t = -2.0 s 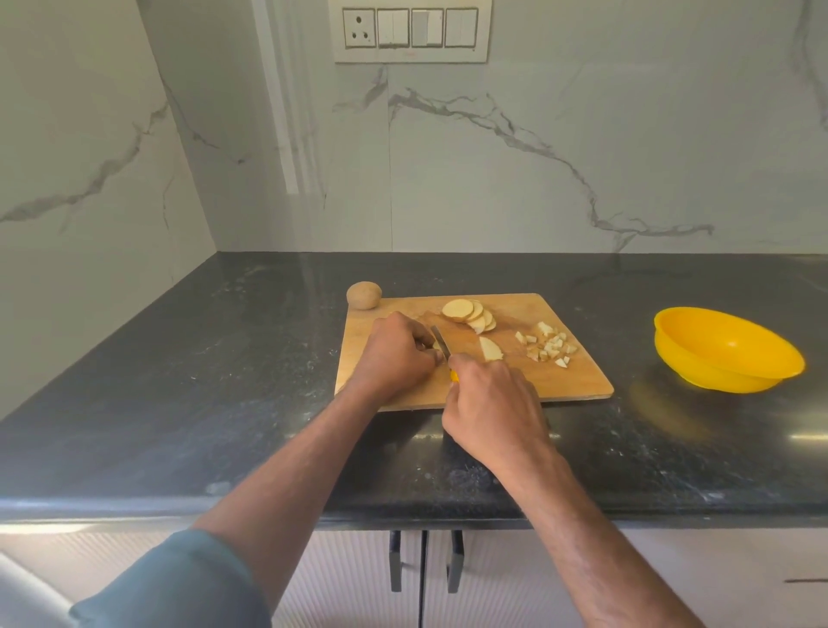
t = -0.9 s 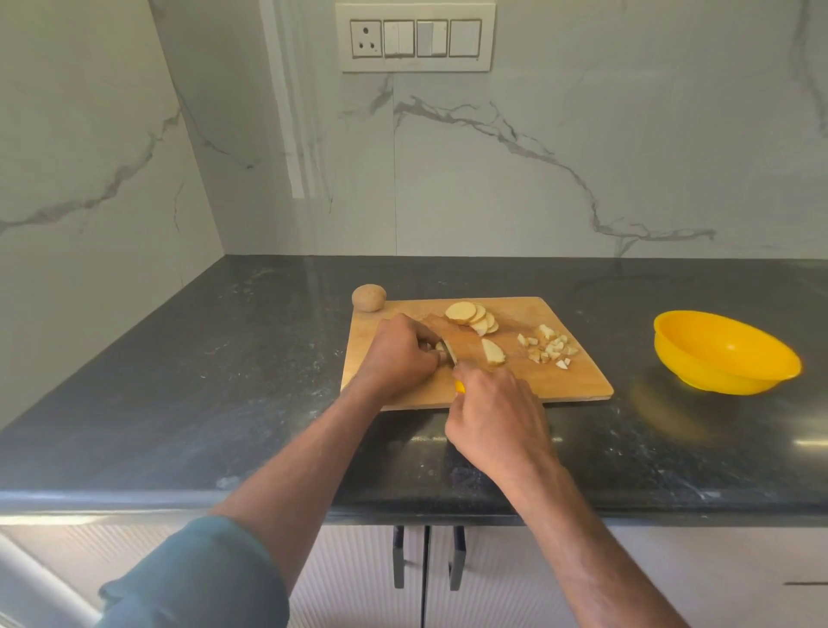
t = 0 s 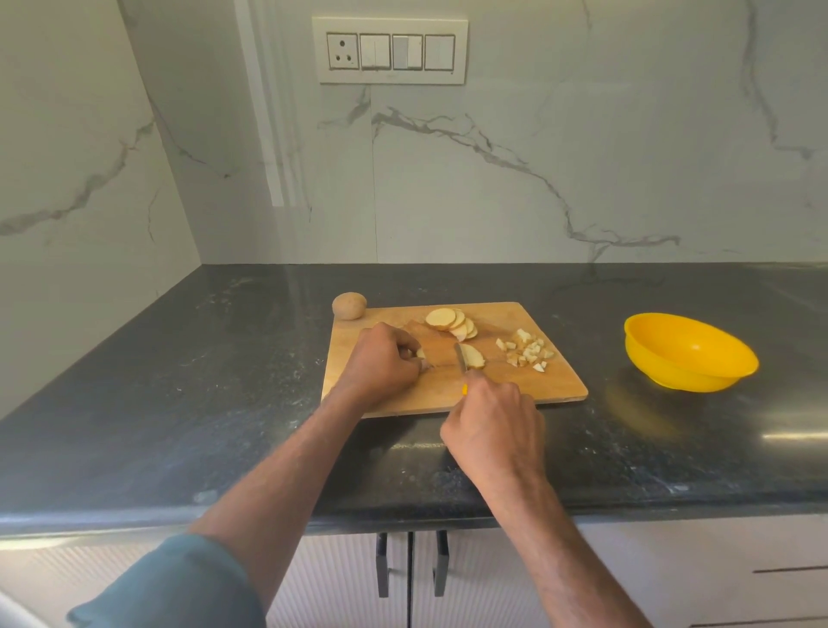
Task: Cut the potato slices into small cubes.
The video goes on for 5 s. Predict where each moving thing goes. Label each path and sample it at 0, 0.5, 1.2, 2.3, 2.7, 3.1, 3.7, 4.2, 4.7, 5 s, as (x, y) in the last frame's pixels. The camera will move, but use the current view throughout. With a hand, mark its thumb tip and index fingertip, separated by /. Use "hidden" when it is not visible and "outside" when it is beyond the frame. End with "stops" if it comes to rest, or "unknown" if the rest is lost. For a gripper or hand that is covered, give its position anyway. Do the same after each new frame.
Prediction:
yellow-handled knife: (463, 369) (459, 371) (424, 372) (483, 365) (471, 354) (482, 327) (481, 333) (462, 346) (467, 340) (471, 337)
small potato piece: (419, 356) (419, 357) (423, 357) (487, 353) (491, 349) hidden hidden hidden hidden hidden
bunch of cut potato strips: (472, 355) (470, 355) (470, 355) (495, 353) stops
small stack of round potato slices: (441, 317) (441, 317) (441, 317) (441, 317) (441, 317) (440, 315) (436, 328) (429, 354) (429, 313) (439, 302)
left hand: (428, 356)/(420, 347) (428, 358)/(422, 350) (405, 340)/(410, 345) (414, 349)/(416, 349) (421, 352)/(420, 352) (453, 321)/(427, 305) (435, 347)/(432, 319) (447, 370)/(441, 338) (448, 324)/(433, 308) (456, 313)/(442, 297)
right hand: (465, 394)/(467, 378) (455, 391)/(460, 366) (428, 398)/(425, 376) (487, 387)/(487, 367) (479, 377)/(475, 354) (484, 348)/(483, 327) (484, 351)/(482, 328) (464, 363)/(463, 336) (466, 360)/(468, 334) (470, 356)/(472, 333)

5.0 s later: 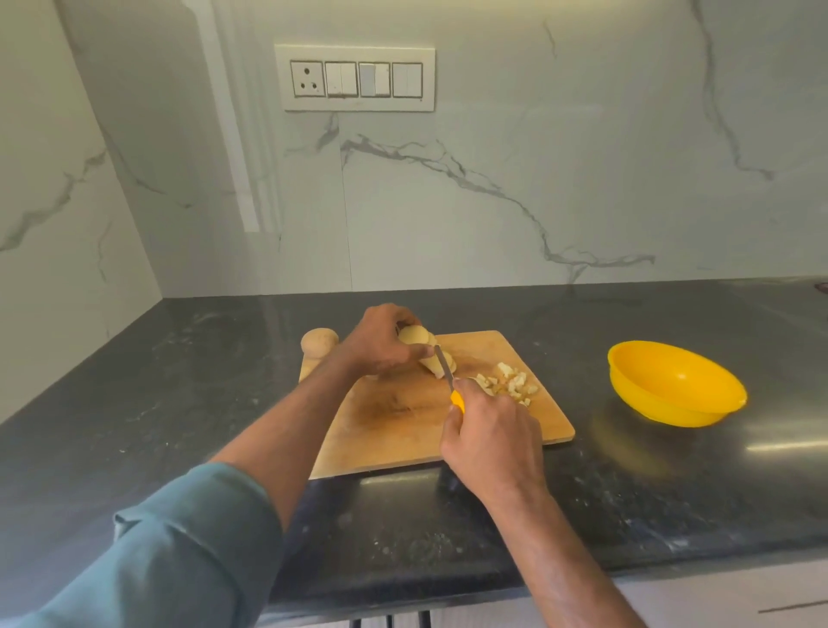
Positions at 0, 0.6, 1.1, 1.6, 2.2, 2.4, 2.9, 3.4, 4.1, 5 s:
yellow-handled knife: (449, 378) (438, 389) (428, 395) (423, 400) (419, 408) (416, 410) (423, 401) (416, 408) (412, 410) (430, 400)
small stack of round potato slices: (415, 337) (401, 384) (391, 403) stops
left hand: (433, 348)/(418, 330) (412, 403)/(412, 346) (403, 411)/(387, 386) (408, 401)/(398, 380) (410, 397)/(418, 376) (407, 395)/(417, 379) (408, 402)/(407, 351) (408, 406)/(419, 375) (407, 402)/(418, 386) (404, 399)/(400, 350)
right hand: (448, 400)/(450, 372) (439, 409)/(438, 379) (434, 417)/(428, 386) (427, 419)/(422, 386) (426, 418)/(416, 387) (420, 422)/(410, 388) (426, 417)/(423, 386) (420, 421)/(416, 389) (413, 420)/(407, 388) (435, 418)/(431, 388)

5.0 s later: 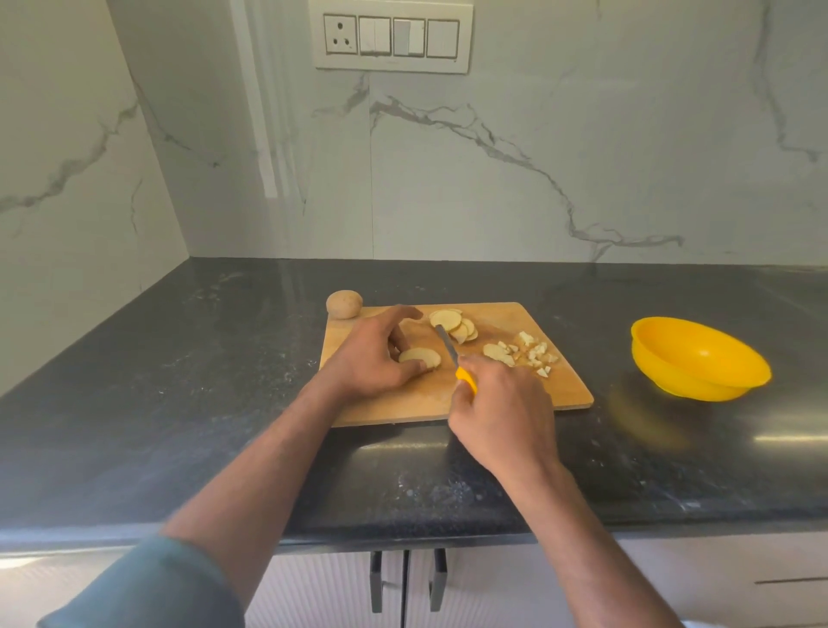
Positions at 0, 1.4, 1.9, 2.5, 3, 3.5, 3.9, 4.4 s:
yellow-handled knife: (455, 359) (464, 385) (424, 358) (427, 376) (448, 363) (417, 362) (417, 366) (445, 390)
left hand: (427, 359)/(424, 313) (426, 360)/(433, 337) (421, 365)/(418, 323) (419, 364)/(426, 349) (419, 362)/(420, 315) (412, 362)/(409, 326) (411, 363)/(423, 335) (410, 362)/(418, 342)
right hand: (460, 375)/(456, 348) (471, 410)/(465, 382) (427, 372)/(425, 348) (436, 391)/(424, 372) (454, 385)/(450, 360) (420, 377)/(417, 354) (418, 379)/(413, 355) (450, 406)/(441, 383)

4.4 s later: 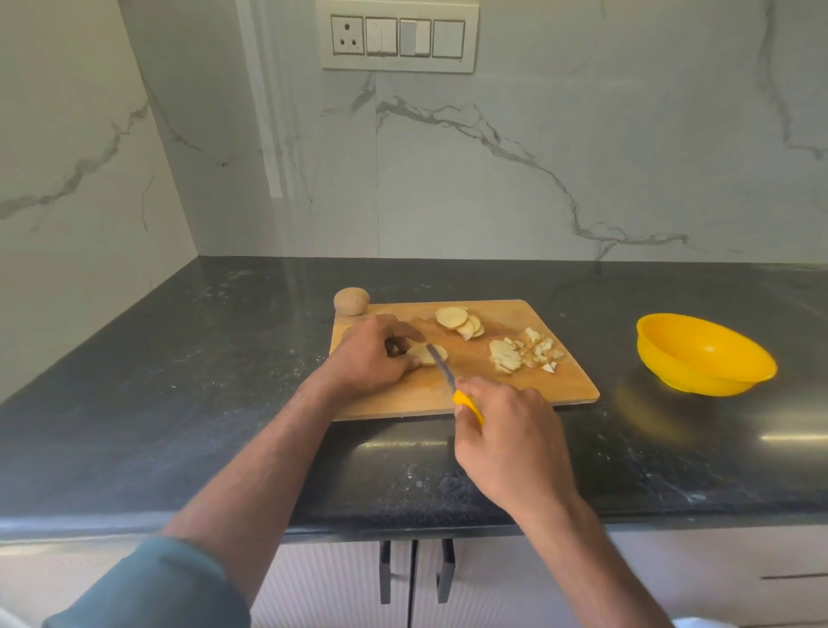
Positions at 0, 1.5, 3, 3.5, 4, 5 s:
yellow-handled knife: (453, 383) (488, 342) (464, 360) stops
left hand: (418, 357)/(425, 338) (425, 352)/(426, 328) (423, 360)/(431, 340) (428, 363)/(424, 340) (446, 367)/(432, 339) (451, 366)/(440, 367)
right hand: (458, 399)/(449, 377) (489, 363)/(488, 340) (468, 377)/(462, 347) stops

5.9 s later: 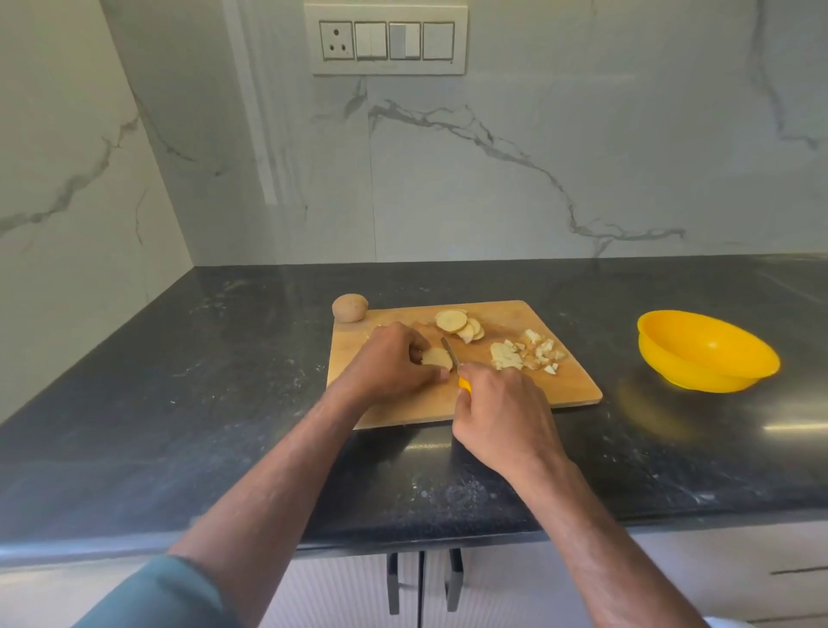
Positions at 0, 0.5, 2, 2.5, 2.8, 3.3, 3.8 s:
yellow-handled knife: (457, 366) (447, 360) (450, 362) (448, 361) (452, 368) (474, 373) (461, 369)
left hand: (450, 369)/(427, 349) (446, 364)/(423, 367) (441, 360)/(425, 344) (443, 363)/(428, 346) (442, 364)/(428, 362) (443, 366)/(426, 357) (445, 364)/(423, 344)
right hand: (463, 380)/(455, 361) (451, 371)/(445, 350) (451, 377)/(447, 357) (449, 377)/(445, 357) (455, 382)/(447, 366) (480, 389)/(476, 364) (464, 386)/(459, 353)

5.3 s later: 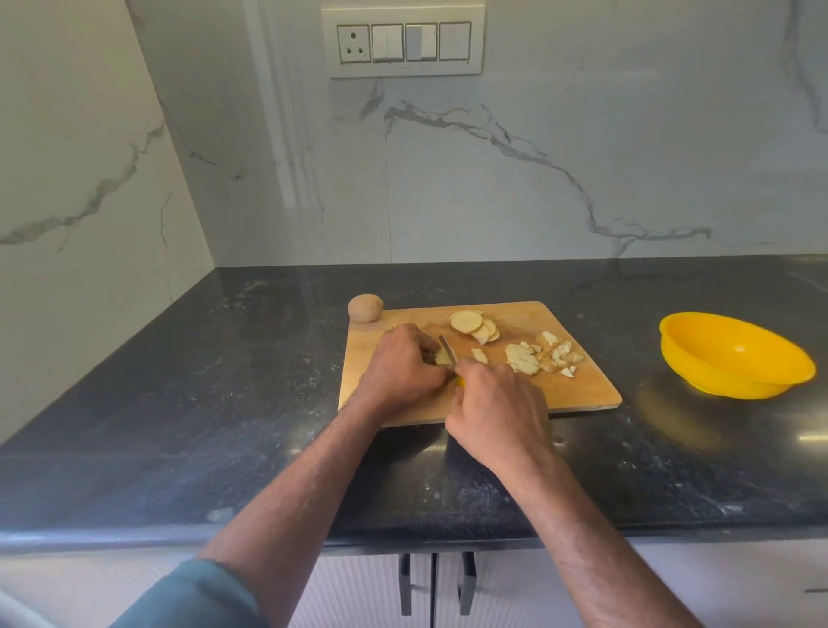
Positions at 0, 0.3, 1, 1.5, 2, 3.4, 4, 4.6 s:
yellow-handled knife: (454, 363) (459, 370) (479, 372) (476, 372) (462, 365) (448, 362) (452, 371) (456, 373)
left hand: (449, 364)/(430, 370) (448, 362)/(433, 360) (451, 359)/(435, 346) (450, 361)/(436, 352) (451, 360)/(432, 357) (439, 361)/(424, 363) (440, 362)/(427, 370) (444, 364)/(428, 376)
right hand: (455, 383)/(450, 367) (461, 386)/(454, 361) (480, 390)/(476, 367) (480, 392)/(471, 366) (463, 382)/(459, 350) (450, 380)/(446, 356) (461, 392)/(450, 371) (462, 391)/(451, 364)

